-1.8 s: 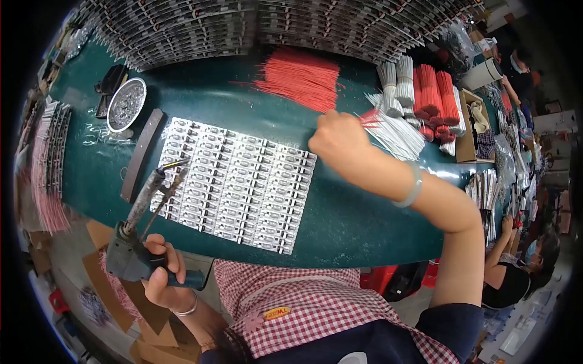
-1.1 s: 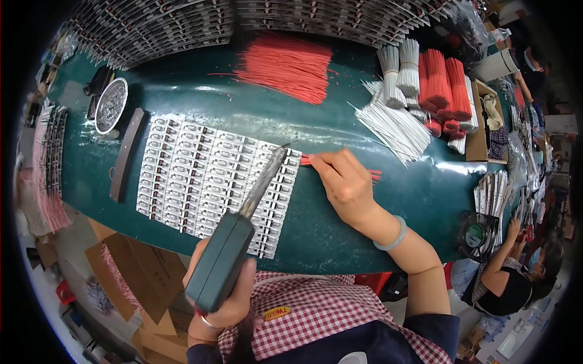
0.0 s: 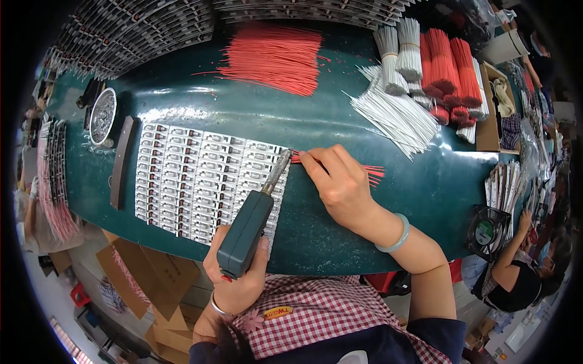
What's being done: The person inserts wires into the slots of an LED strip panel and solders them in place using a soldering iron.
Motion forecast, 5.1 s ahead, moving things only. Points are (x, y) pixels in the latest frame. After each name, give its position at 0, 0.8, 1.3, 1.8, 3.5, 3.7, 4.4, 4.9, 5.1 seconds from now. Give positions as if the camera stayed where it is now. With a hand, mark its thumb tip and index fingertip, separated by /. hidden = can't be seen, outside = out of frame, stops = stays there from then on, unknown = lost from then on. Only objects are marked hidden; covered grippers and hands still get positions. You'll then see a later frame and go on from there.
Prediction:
dark green soldering gun: (251, 217) (255, 219) hidden hidden (238, 237) (239, 239) (248, 238) (243, 241) (240, 244)
small bunch of red wires: (337, 166) (338, 165) (338, 165) (338, 163) (335, 172) (336, 178) stops
left hand: (262, 240)/(253, 234) (263, 242)/(254, 232) (87, 306)/(56, 289) unknown
right hand: (317, 171)/(306, 152) (314, 172)/(308, 154) (317, 172)/(302, 154) (316, 169)/(308, 153) (315, 177)/(305, 163) (314, 180)/(305, 168) stops

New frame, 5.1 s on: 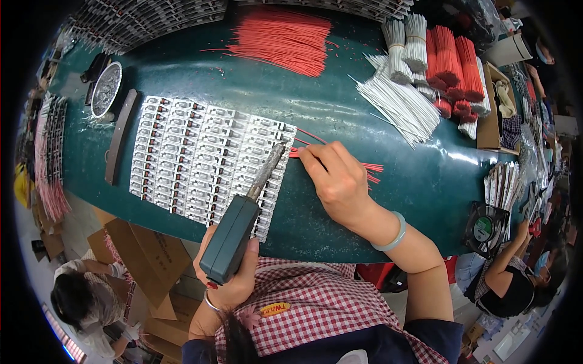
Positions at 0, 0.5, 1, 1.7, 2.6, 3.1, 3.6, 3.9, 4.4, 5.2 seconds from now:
dark green soldering gun: (235, 223) (236, 227) (244, 227) (266, 228) (238, 236) (242, 235) (230, 243) (233, 242) (240, 242) (230, 251)
small bunch of red wires: (336, 161) (335, 167) (336, 168) (343, 166) (332, 175) (331, 176) (330, 174) (330, 182) (328, 182) (329, 189)
left hand: (251, 242)/(243, 231) (249, 245)/(241, 233) (256, 248)/(247, 238) (271, 246)/(255, 229) (251, 255)/(241, 241) (254, 254)/(245, 244) (246, 258)/(236, 245) (247, 260)/(238, 247) (250, 261)/(243, 250) (244, 265)/(236, 253)
right hand: (314, 166)/(306, 150) (313, 174)/(307, 158) (312, 175)/(306, 159) (329, 169)/(318, 158) (313, 181)/(303, 168) (310, 182)/(300, 167) (307, 184)/(301, 168) (308, 186)/(299, 174) (303, 191)/(298, 176) (307, 194)/(298, 183)

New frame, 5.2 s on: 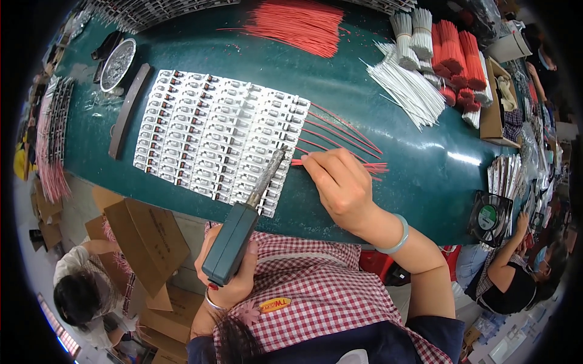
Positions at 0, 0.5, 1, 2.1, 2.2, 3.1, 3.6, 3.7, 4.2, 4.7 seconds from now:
dark green soldering gun: (235, 229) (242, 229) (235, 234) (243, 237) (243, 237) (237, 244) (241, 245) (241, 244) (233, 249) (237, 250)
small bunch of red wires: (340, 165) (337, 167) (337, 168) (333, 176) (333, 177) (331, 182) (331, 183) (331, 183) (331, 185) (328, 190)
left hand: (248, 245)/(241, 231) (252, 247)/(245, 236) (250, 250)/(241, 236) (253, 251)/(246, 241) (253, 252)/(246, 242) (250, 258)/(243, 247) (252, 258)/(246, 249) (251, 257)/(246, 250) (247, 264)/(239, 252) (249, 265)/(241, 254)
right hand: (317, 171)/(309, 157) (313, 175)/(308, 158) (314, 172)/(306, 157) (310, 184)/(303, 167) (309, 182)/(303, 166) (308, 189)/(303, 174) (306, 189)/(301, 176) (306, 189)/(301, 176) (307, 189)/(300, 177) (304, 197)/(298, 184)

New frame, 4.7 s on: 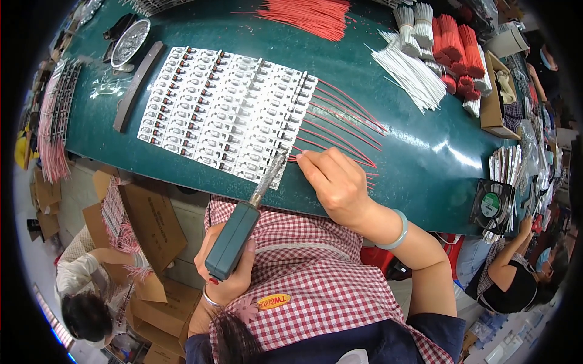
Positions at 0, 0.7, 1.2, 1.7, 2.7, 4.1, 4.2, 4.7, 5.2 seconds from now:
dark green soldering gun: (238, 227) (241, 228) (233, 234) (236, 235) (230, 242) (236, 243) (236, 243) (227, 241) (215, 227)
small bunch of red wires: (333, 166) (334, 168) (334, 168) (330, 177) (327, 182) (323, 187) (324, 187) (327, 183) (331, 147)
left hand: (249, 245)/(242, 231) (251, 243)/(244, 234) (246, 248)/(239, 236) (247, 250)/(240, 237) (244, 256)/(236, 243) (246, 254)/(240, 244) (246, 255)/(240, 245) (243, 255)/(233, 243) (237, 244)/(224, 226)
right hand: (309, 173)/(304, 158) (309, 175)/(302, 155) (309, 173)/(305, 159) (306, 181)/(301, 166) (304, 187)/(300, 173) (303, 185)/(299, 174) unknown

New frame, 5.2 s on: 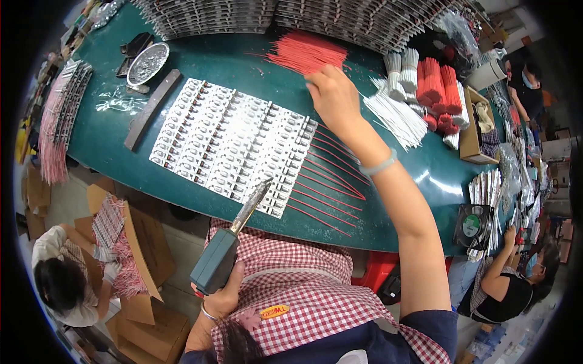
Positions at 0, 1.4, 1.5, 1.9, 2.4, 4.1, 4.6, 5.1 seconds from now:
dark green soldering gun: (220, 249) (224, 270) (227, 272) (236, 270) (231, 270) (146, 188) (153, 187) (155, 190)
left hand: (240, 266)/(228, 249) (238, 282)/(231, 271) (240, 281)/(233, 271) (246, 280)/(240, 270) (242, 280)/(236, 271) (168, 201)/(158, 184) (178, 204)/(163, 183) (181, 207)/(164, 184)
right hand: (311, 84)/(311, 83) (302, 218)/(305, 217) (305, 219)/(308, 218) (305, 219)/(307, 219) (304, 218)/(307, 218) (384, 124)/(382, 113) (390, 117)/(387, 110) (405, 116)/(395, 111)

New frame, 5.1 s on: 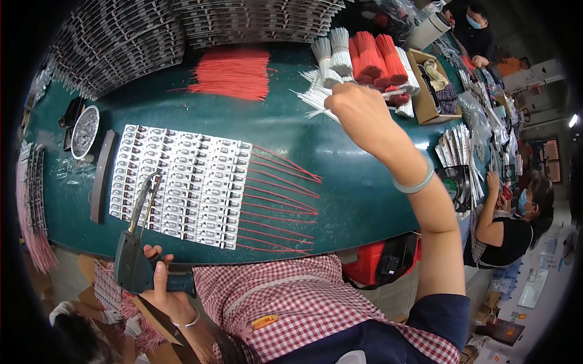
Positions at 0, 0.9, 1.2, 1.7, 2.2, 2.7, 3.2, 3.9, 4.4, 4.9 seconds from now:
dark green soldering gun: (130, 255) (159, 242) (196, 228) (217, 215) (225, 213) (223, 212) (213, 226) (222, 225) (210, 235) (222, 225)
small bunch of white wires: (351, 103) (304, 134) (290, 155) (291, 158) (291, 158) (292, 158) (293, 159) (292, 165) stops
left hand: (158, 263)/(137, 246) (188, 259)/(165, 233) (217, 250)/(200, 233) (234, 236)/(224, 228) (236, 235)/(226, 226) (236, 233)/(227, 226) (231, 247)/(219, 233) (235, 244)/(225, 234) (229, 250)/(219, 240) (235, 245)/(226, 234)
right hand: (346, 104)/(334, 102) (290, 139)/(278, 135) (275, 159)/(263, 152) (277, 165)/(264, 152) (275, 169)/(266, 152) (276, 169)/(266, 152) (280, 168)/(266, 154) (275, 174)/(265, 159) stops

